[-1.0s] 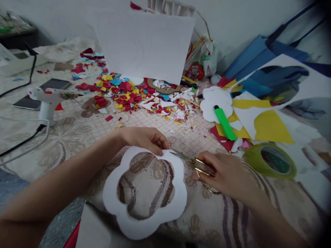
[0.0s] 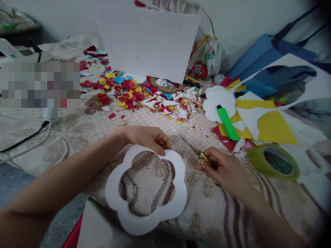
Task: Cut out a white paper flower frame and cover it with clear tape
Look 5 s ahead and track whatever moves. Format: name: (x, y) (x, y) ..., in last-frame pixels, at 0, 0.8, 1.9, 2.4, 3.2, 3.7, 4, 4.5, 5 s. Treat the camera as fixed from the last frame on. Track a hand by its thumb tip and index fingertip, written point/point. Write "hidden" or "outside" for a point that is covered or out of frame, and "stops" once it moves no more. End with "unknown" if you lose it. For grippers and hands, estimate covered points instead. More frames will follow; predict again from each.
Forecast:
white paper flower frame: (146, 188) (161, 182) (169, 161) (161, 164) (177, 146) (162, 163) stops
gold-handled scissors: (200, 154) (205, 149) (217, 142) (209, 148) (232, 139) (225, 140) (222, 139) (221, 140) (193, 149)
left hand: (167, 160)/(171, 158) (173, 131)/(176, 143) (167, 138)/(169, 137) (166, 136)/(167, 139) (147, 151)/(162, 151) (126, 182)/(153, 180) (147, 147)/(163, 141) (172, 123)/(183, 120) (172, 120)/(172, 126)
right hand: (196, 163)/(203, 164) (192, 158)/(200, 158) (203, 148)/(208, 151) (202, 153)/(206, 154) (226, 139)/(227, 143) (219, 142)/(222, 146) (218, 143)/(219, 146) (216, 144)/(218, 148) (194, 156)/(200, 152)

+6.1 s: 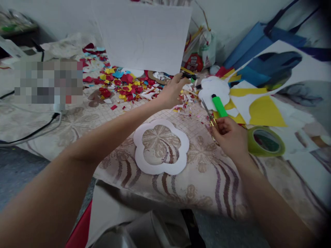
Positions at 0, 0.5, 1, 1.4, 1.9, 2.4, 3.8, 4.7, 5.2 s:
white paper flower frame: (161, 146) (161, 146) (161, 146) (161, 146) (161, 146) (166, 145) (166, 153) (158, 147) (154, 145)
gold-handled scissors: (211, 118) (210, 121) (208, 123) (207, 124) (205, 124) (208, 124) (197, 129) (192, 115) (196, 125)
left hand: (185, 96)/(182, 95) (157, 105)/(156, 105) (124, 147)/(124, 143) (121, 150)/(120, 140) (154, 180)/(159, 162) (152, 174)/(162, 166) (149, 177)/(160, 172) (138, 168)/(151, 162) (121, 150)/(126, 148)

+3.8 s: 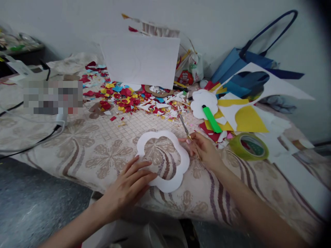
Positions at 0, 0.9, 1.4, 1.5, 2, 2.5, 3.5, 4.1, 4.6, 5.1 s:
white paper flower frame: (162, 160) (155, 155) (151, 153) (151, 153) (151, 153) (151, 153) (164, 110) (164, 109) (164, 109) (159, 106)
gold-handled scissors: (189, 136) (184, 124) (189, 133) (190, 137) (193, 138) (183, 133) (164, 141) (166, 143) (167, 142) (176, 133)
left hand: (147, 184)/(157, 178) (136, 175)/(149, 168) (120, 158)/(125, 156) (119, 153)/(120, 154) (122, 142)/(121, 142) (141, 133)/(142, 131) (137, 112)/(139, 114) (138, 112)/(140, 115) (138, 114)/(140, 115) (136, 116)/(137, 113)
right hand: (188, 139)/(190, 142) (183, 124)/(184, 128) (190, 139)/(193, 136) (191, 143)/(195, 139) (192, 143)/(196, 140) (182, 137)/(183, 135) (167, 148)/(169, 145) (168, 149)/(170, 145) (169, 147)/(172, 145) (175, 140)/(177, 139)

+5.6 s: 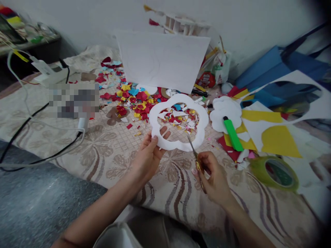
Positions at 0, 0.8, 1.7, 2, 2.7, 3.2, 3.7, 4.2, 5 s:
white paper flower frame: (178, 123) (195, 127) (190, 123) (185, 123) (181, 128) (182, 127) (180, 128) (181, 129) (174, 131)
gold-handled scissors: (197, 161) (186, 161) (195, 159) (189, 163) (187, 162) (191, 163) (187, 162) (189, 163) (221, 147)
left hand: (160, 135)/(158, 127) (162, 138)/(162, 132) (161, 137)/(160, 132) (161, 138)/(160, 132) (160, 138)/(159, 133) (159, 138)/(159, 133) (161, 140)/(160, 135) (160, 140)/(160, 135) (153, 140)/(152, 135)
right hand: (191, 167)/(196, 162) (188, 170)/(189, 167) (194, 169)/(196, 167) (190, 171)/(193, 167) (189, 169)/(192, 166) (190, 172)/(194, 168) (189, 170)/(192, 166) (190, 169)/(193, 168) (217, 149)/(219, 151)

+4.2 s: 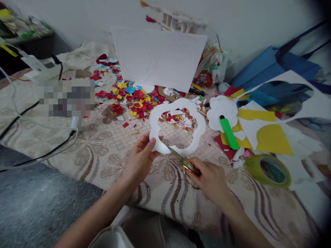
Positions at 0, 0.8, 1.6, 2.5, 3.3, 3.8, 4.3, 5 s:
white paper flower frame: (177, 127) (171, 130) (163, 164) stops
gold-handled scissors: (185, 162) (217, 146) (196, 151) (198, 147) (208, 142) (207, 144) (211, 148) (211, 148)
left hand: (156, 138)/(156, 133) (149, 139)/(148, 134) (146, 149)/(148, 143) (147, 169)/(143, 149) (146, 154)/(153, 137) (146, 153)/(153, 136) (150, 153)/(155, 138) (139, 151)/(141, 144)
right hand: (186, 167)/(189, 167) (213, 148)/(216, 149) (197, 156)/(199, 153) (199, 154)/(202, 149) (210, 149)/(210, 144) (212, 148)/(211, 143) (263, 162)/(265, 153) (299, 185)/(301, 177)

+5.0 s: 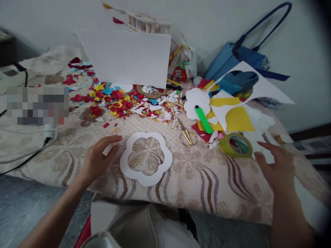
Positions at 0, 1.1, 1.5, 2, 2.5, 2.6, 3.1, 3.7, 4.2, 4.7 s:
white paper flower frame: (146, 157) (131, 145) (104, 121) (76, 113) (90, 125) (88, 124) (91, 130) (143, 156) stops
roll of clear yellowish tape: (236, 145) (238, 141) (232, 149) (232, 149) (232, 149) (232, 149) (232, 149) (235, 144) (244, 141) (237, 140)
left hand: (119, 146)/(122, 140) (135, 176)/(140, 167) (116, 154)/(115, 143) (95, 149)/(89, 135) (102, 155)/(98, 143) (102, 155)/(97, 143) (103, 158)/(101, 147) (145, 183)/(152, 172) (141, 178)/(148, 169) (193, 146)/(197, 135)
right hand: (256, 152)/(257, 146) (239, 154)/(240, 151) (179, 181)/(168, 179) (139, 168)/(130, 158) (150, 126)/(147, 122) (152, 129)/(150, 123) (148, 154)/(143, 153) (241, 154)/(241, 144) (247, 156)/(244, 151) (241, 157)/(237, 150)

